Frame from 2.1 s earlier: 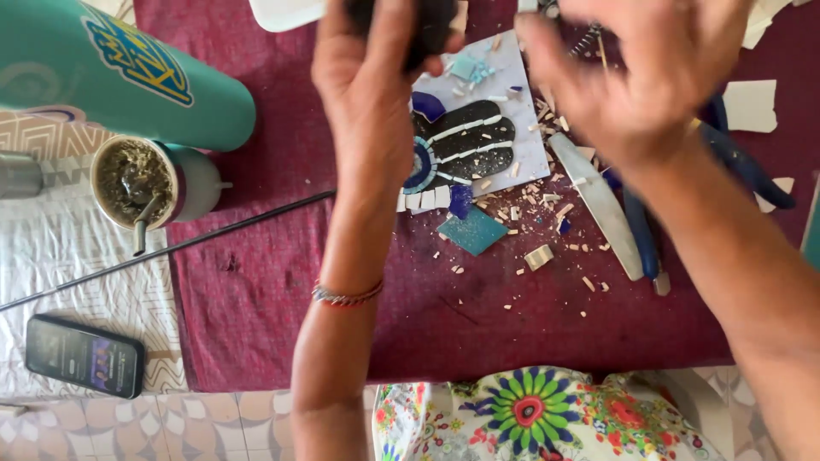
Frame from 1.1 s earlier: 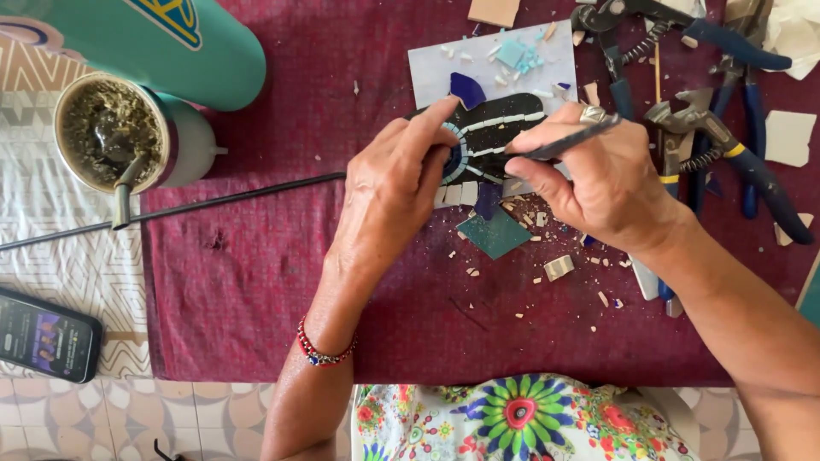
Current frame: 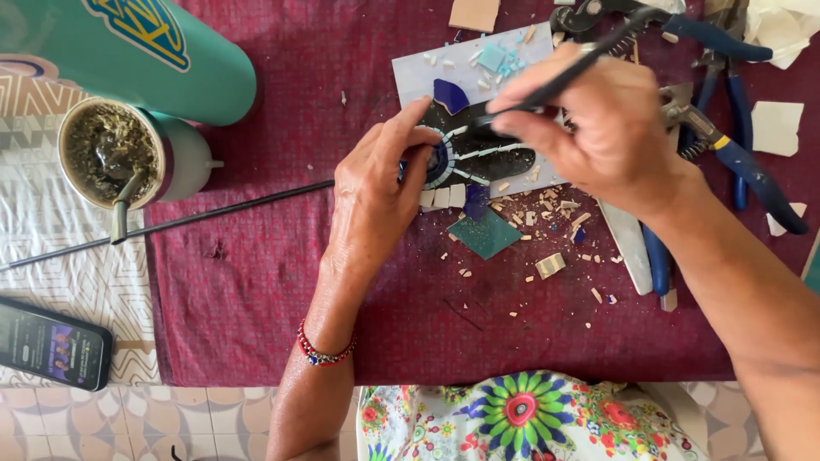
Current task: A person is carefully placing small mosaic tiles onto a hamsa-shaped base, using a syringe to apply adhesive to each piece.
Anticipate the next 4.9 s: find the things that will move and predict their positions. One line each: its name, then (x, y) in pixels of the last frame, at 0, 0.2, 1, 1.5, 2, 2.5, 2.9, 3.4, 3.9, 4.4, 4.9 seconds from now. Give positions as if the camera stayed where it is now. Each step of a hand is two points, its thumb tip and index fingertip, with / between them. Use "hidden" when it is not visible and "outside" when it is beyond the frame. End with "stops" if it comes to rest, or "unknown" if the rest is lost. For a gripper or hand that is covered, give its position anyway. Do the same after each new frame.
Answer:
black tint brush: (538, 97) (496, 107) (579, 93) (559, 131) (678, 112) (694, 113) stops
left hand: (422, 147)/(426, 104) (423, 146)/(424, 106) (421, 146)/(429, 106) (421, 147)/(428, 109) (421, 147)/(430, 110) (473, 144)/(488, 98) (484, 154)/(492, 104) (481, 140)/(498, 105) (479, 132)/(495, 97) stops
right hand: (498, 120)/(501, 104) (462, 137)/(475, 105) (544, 101)/(564, 76) (519, 146)/(534, 132) (645, 77)/(659, 64) (545, 147)/(558, 134) (515, 148)/(513, 133) (511, 139)/(518, 140) (510, 135)/(522, 138) (511, 122)/(521, 129) (512, 117)/(521, 129)

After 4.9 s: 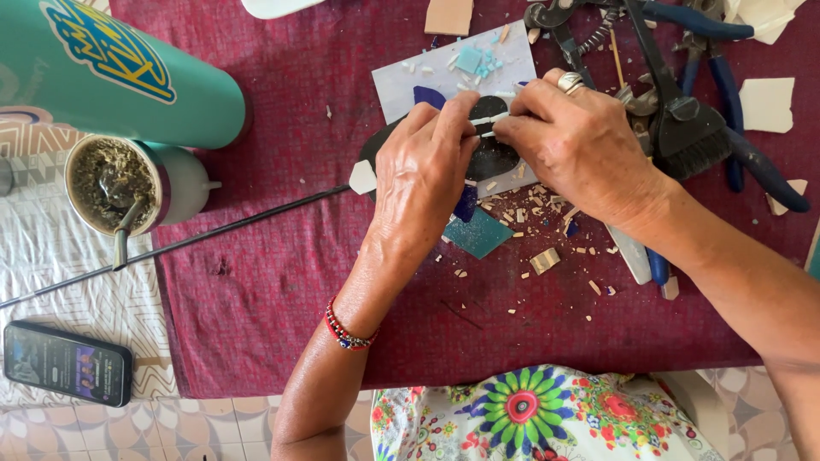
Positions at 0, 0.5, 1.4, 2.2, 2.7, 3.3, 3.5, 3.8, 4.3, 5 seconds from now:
left hand: (469, 134)/(474, 99) (466, 134)/(476, 103) (457, 142)/(472, 110) (446, 129)/(451, 89) (431, 159)/(441, 119) (434, 150)/(448, 115) (436, 146)/(437, 95) (426, 145)/(420, 92) (432, 150)/(434, 102) (431, 168)/(446, 131)
right hand: (494, 116)/(504, 128) (512, 125)/(521, 119) (511, 123)/(520, 119) (510, 129)/(522, 125) (466, 143)/(474, 156) (484, 117)/(519, 117) (475, 123)/(495, 128) (458, 130)/(477, 136) (457, 141)/(469, 142) (493, 162)/(449, 175)

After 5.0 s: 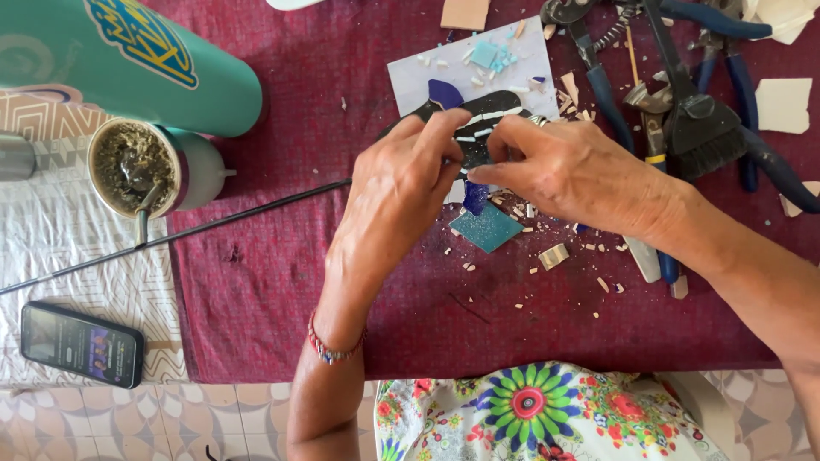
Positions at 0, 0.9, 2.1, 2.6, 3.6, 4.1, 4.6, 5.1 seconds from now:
row of small white square tiles: (455, 192) (455, 192) (455, 192) (455, 192) (455, 192) (445, 197) (433, 197) (436, 198)
left hand: (445, 160)/(463, 122) (486, 208)/(467, 179) (457, 172)/(454, 134) (460, 149)/(474, 121) (455, 205)/(455, 169) (455, 207)/(449, 170) (434, 204)/(427, 175) (422, 202)/(417, 170)
right hand: (507, 155)/(463, 167) (495, 166)/(485, 171) (495, 175)/(485, 168) (502, 153)/(505, 156) (492, 190)/(507, 177) (487, 194)/(500, 187) (458, 205)/(466, 197) (450, 200)/(459, 196)

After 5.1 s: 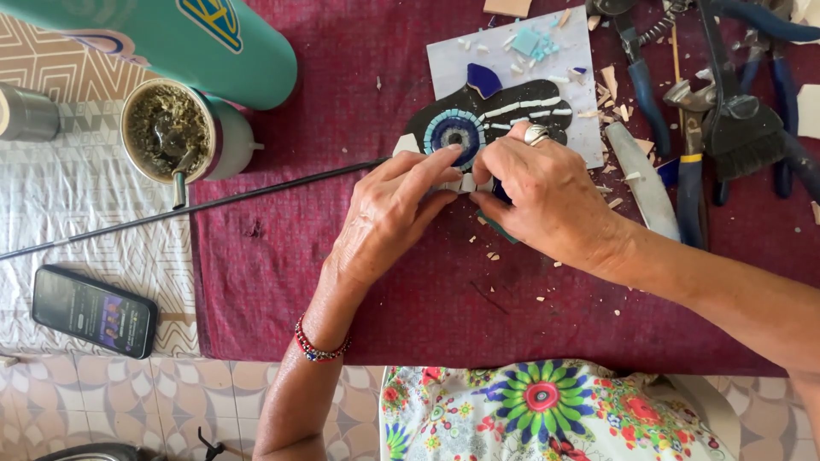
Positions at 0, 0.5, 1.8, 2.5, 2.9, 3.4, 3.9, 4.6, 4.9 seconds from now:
black tint brush: (730, 97) (730, 97) (730, 97) (730, 97) (718, 55) (654, 199) (522, 230) (500, 237) (498, 225)
dark blue curved tile piece: (500, 191) (500, 191) (500, 191) (512, 182) (510, 184) (448, 127) (430, 123) (448, 132) (448, 134)
row of small white square tiles: (464, 183) (463, 186) (506, 224) stops
left hand: (452, 185)/(453, 150) (450, 188)/(455, 150) (492, 231)/(504, 182) (505, 192)/(517, 153) (508, 194)/(518, 155) (450, 148)/(428, 108) (440, 142)/(402, 104) (454, 149)/(407, 97) (453, 151)/(400, 93)
right hand: (478, 186)/(491, 181) (476, 186)/(487, 185) (527, 230)/(548, 227) (636, 93)/(651, 89) (683, 83)/(711, 65) (568, 189)/(591, 167) (506, 227)/(523, 224) (492, 261)/(496, 255) (487, 245)/(487, 245)

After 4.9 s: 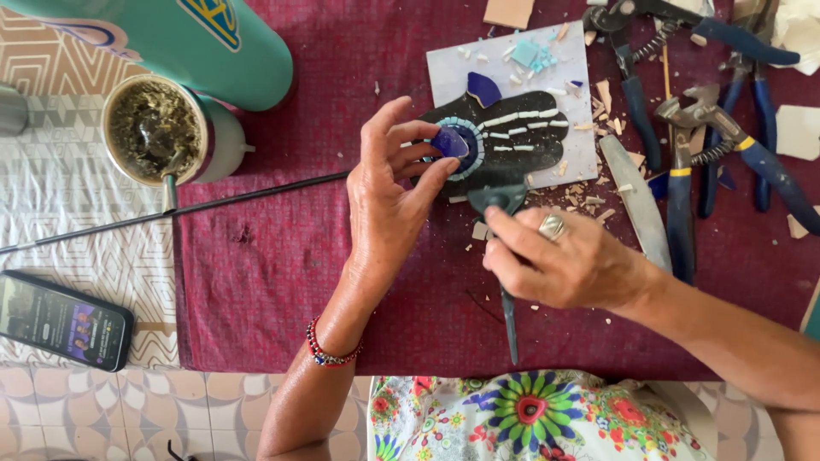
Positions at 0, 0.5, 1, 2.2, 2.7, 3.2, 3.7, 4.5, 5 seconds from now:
black tint brush: (502, 237) (526, 257) (621, 187) (651, 230) stops
clear plastic adhesive syringe: hidden hidden outside outside outside outside outside (687, 160) (637, 158)
dark blue curved tile piece: (450, 143) (451, 143) (492, 156) (608, 199) hidden hidden hidden (470, 107) (444, 120)
left hand: (454, 160)/(403, 101) (454, 161)/(400, 97) (496, 174)/(475, 118) (613, 224)/(635, 182) outside outside outside (470, 119)/(463, 86) (443, 131)/(436, 101)
right hand: (488, 255)/(489, 256) (507, 278)/(513, 268) (586, 181)/(592, 144) (648, 226)/(627, 217) outside outside outside outside/(689, 202) (778, 123)/(635, 168)

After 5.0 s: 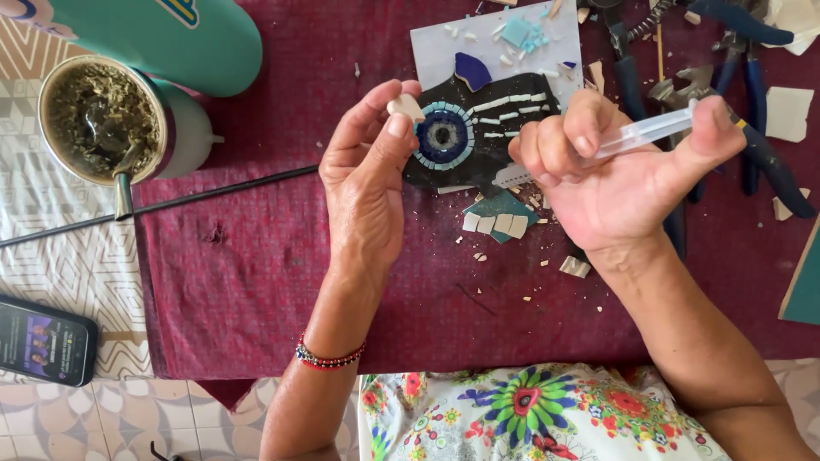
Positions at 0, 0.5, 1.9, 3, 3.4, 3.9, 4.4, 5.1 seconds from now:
clear plastic adhesive syringe: (600, 146) (622, 114) (631, 147) (622, 159) (559, 162) (644, 134) (636, 107) (589, 137)
dark blue curved tile piece: (406, 109) (420, 115) (451, 119) (492, 159) (458, 133) (417, 118) (392, 111) (405, 113)
left hand: (405, 121)/(397, 89) (422, 128)/(416, 95) (440, 130)/(449, 108) (480, 179)/(497, 129) (456, 159)/(435, 104) (420, 142)/(375, 85) (395, 133)/(349, 84) (409, 137)/(363, 89)
right hand: (724, 114)/(594, 159) (727, 98)/(632, 139) (743, 235)/(677, 151) (614, 173)/(621, 162) (606, 207)/(627, 150) (723, 187)/(748, 147) (814, 49)/(688, 65) (700, 88)/(602, 159)

